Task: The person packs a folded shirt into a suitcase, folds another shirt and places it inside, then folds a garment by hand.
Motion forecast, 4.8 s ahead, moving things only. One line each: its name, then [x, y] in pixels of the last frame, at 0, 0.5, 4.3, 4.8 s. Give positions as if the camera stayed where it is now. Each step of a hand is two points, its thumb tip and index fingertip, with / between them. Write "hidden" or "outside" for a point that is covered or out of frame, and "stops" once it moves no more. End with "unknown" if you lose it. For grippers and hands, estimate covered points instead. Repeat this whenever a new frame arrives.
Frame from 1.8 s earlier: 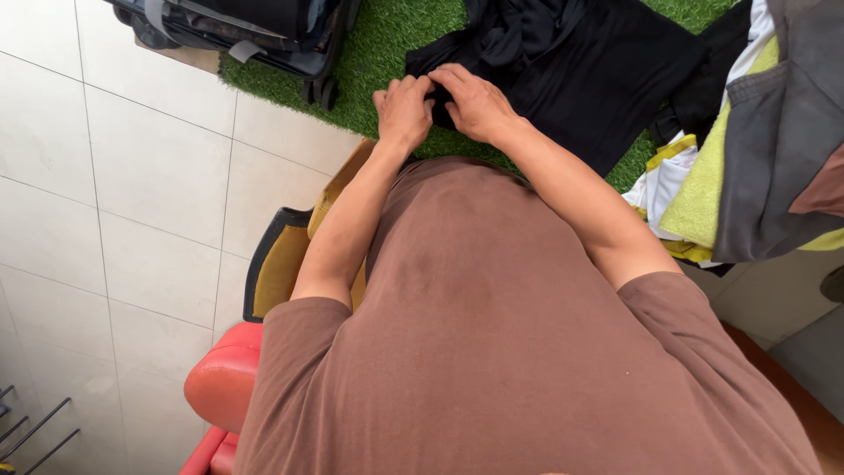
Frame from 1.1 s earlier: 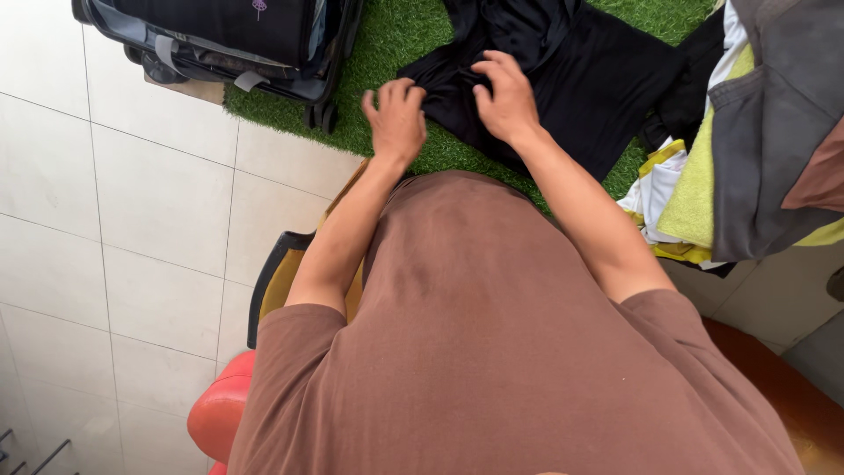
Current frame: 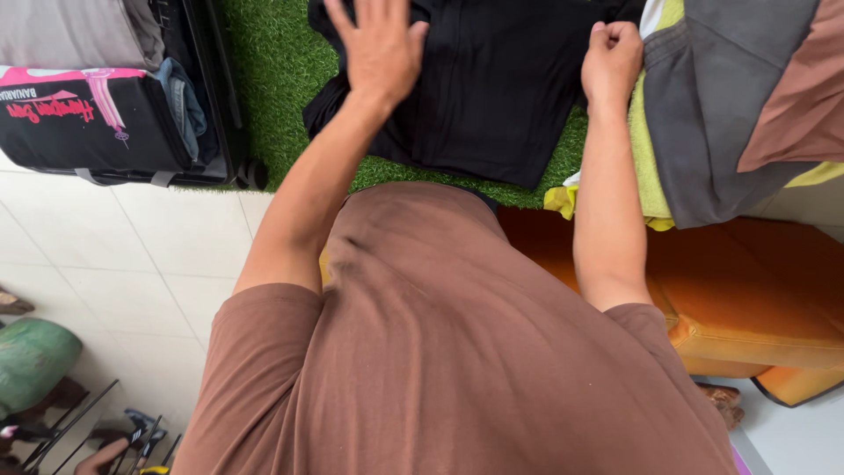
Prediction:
black T-shirt with cappuccino print: [468, 79] [450, 82] [408, 52] [440, 152]
left hand: [428, 25]/outside [514, 194]/[539, 183] [338, 99]/[338, 75] [375, 183]/[376, 166]
right hand: [601, 23]/[604, 35] [595, 5]/[604, 13] unknown

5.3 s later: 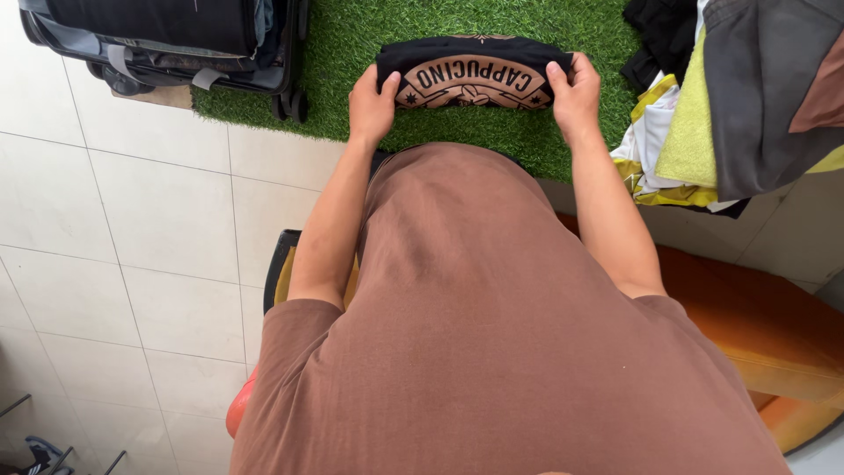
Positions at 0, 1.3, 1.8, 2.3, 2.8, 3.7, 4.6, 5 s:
black T-shirt with cappuccino print: [475, 74] [472, 50] [480, 44] [480, 42] [482, 40] [463, 71] outside outside
left hand: [398, 77]/[393, 67] [395, 27]/[382, 25] [473, 92]/[479, 42] [449, 67]/[437, 21] [403, 41]/[385, 35] [398, 62]/[400, 55] outside outside
right hand: [549, 65]/[551, 65] [550, 13]/outside [475, 73]/[480, 31] [476, 83]/[484, 33] [569, 40]/[585, 25] [536, 67]/[524, 59] outside outside

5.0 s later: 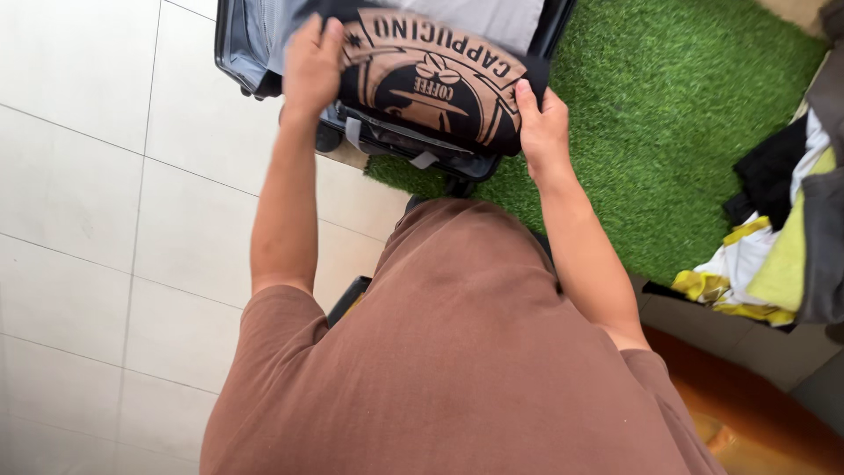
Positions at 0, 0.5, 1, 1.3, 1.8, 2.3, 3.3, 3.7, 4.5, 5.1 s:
black T-shirt with cappuccino print: [429, 79] [431, 81] [431, 82] [438, 72] [452, 66] [482, 71] stops
dusty pink-brown garment: outside outside outside outside outside outside outside outside [780, 277] [762, 280]
left hand: [338, 22]/[340, 34] [351, 24]/[350, 38] [379, 48]/[368, 14] [452, 100]/[460, 65] [453, 103]/[465, 63] [520, 148]/[537, 133] [701, 276]/[712, 266] [722, 268]/[730, 254] [707, 264]/[702, 259] [721, 288]/[689, 287]
right hand: [524, 85]/[512, 85] [527, 96]/[523, 104] [526, 109]/[547, 95] [459, 120]/[468, 74] [457, 129]/[477, 78] [617, 215]/[624, 203] outside outside [747, 299]/[756, 283] [739, 261]/[726, 258]

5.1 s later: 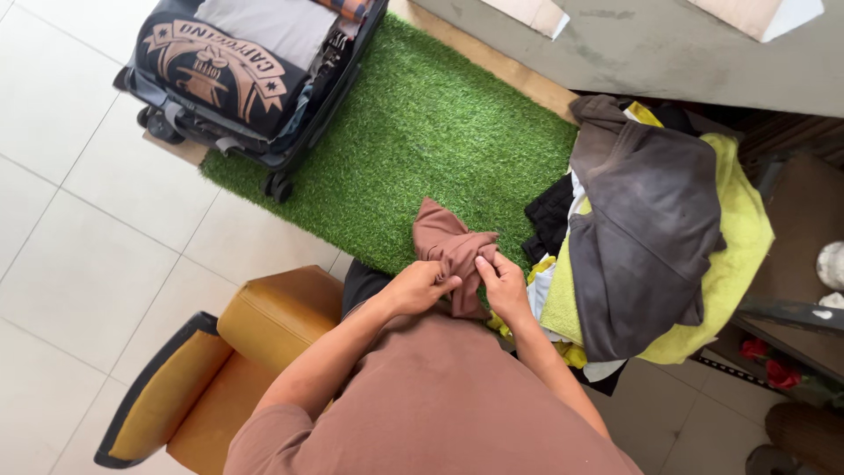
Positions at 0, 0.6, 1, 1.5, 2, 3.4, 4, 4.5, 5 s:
dusty pink-brown garment: [454, 251] [469, 207] [417, 152] [436, 172] [433, 177] [442, 188] [448, 196] [425, 180] [423, 188]
left hand: [458, 281]/[437, 284] [319, 167]/[337, 160] [349, 170]/[356, 161] [430, 239]/[435, 227] [435, 254]/[438, 248] [423, 259]/[433, 241] [419, 262]/[415, 262] [397, 214]/[388, 214] [392, 276]/[375, 265]
right hand: [480, 260]/[475, 262] [634, 242]/[616, 242] [557, 218]/[557, 220] [444, 238]/[450, 213] [450, 254]/[454, 242] [455, 287]/[458, 279] [471, 247]/[473, 235] [405, 263]/[406, 256] [376, 276]/[403, 249]

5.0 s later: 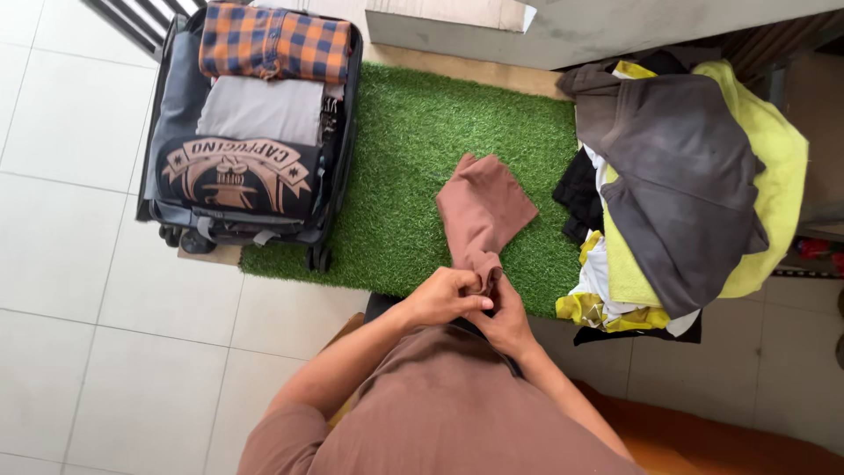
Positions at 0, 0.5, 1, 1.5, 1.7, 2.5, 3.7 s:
dusty pink-brown garment: [483, 214] [470, 254] [497, 316] [461, 322] [446, 320] [457, 342] [427, 323]
left hand: [487, 305]/[465, 300] [395, 306]/[394, 309] [388, 350]/[376, 338] [286, 300]/[296, 291] [222, 302]/[223, 284] [243, 376]/[251, 369] [411, 339]/[414, 308]
right hand: [462, 310]/[478, 276] [510, 318]/[524, 310] [624, 331]/[630, 318] [652, 344]/[647, 338] [685, 356]/[682, 348] [687, 369]/[682, 352] [438, 339]/[425, 348]

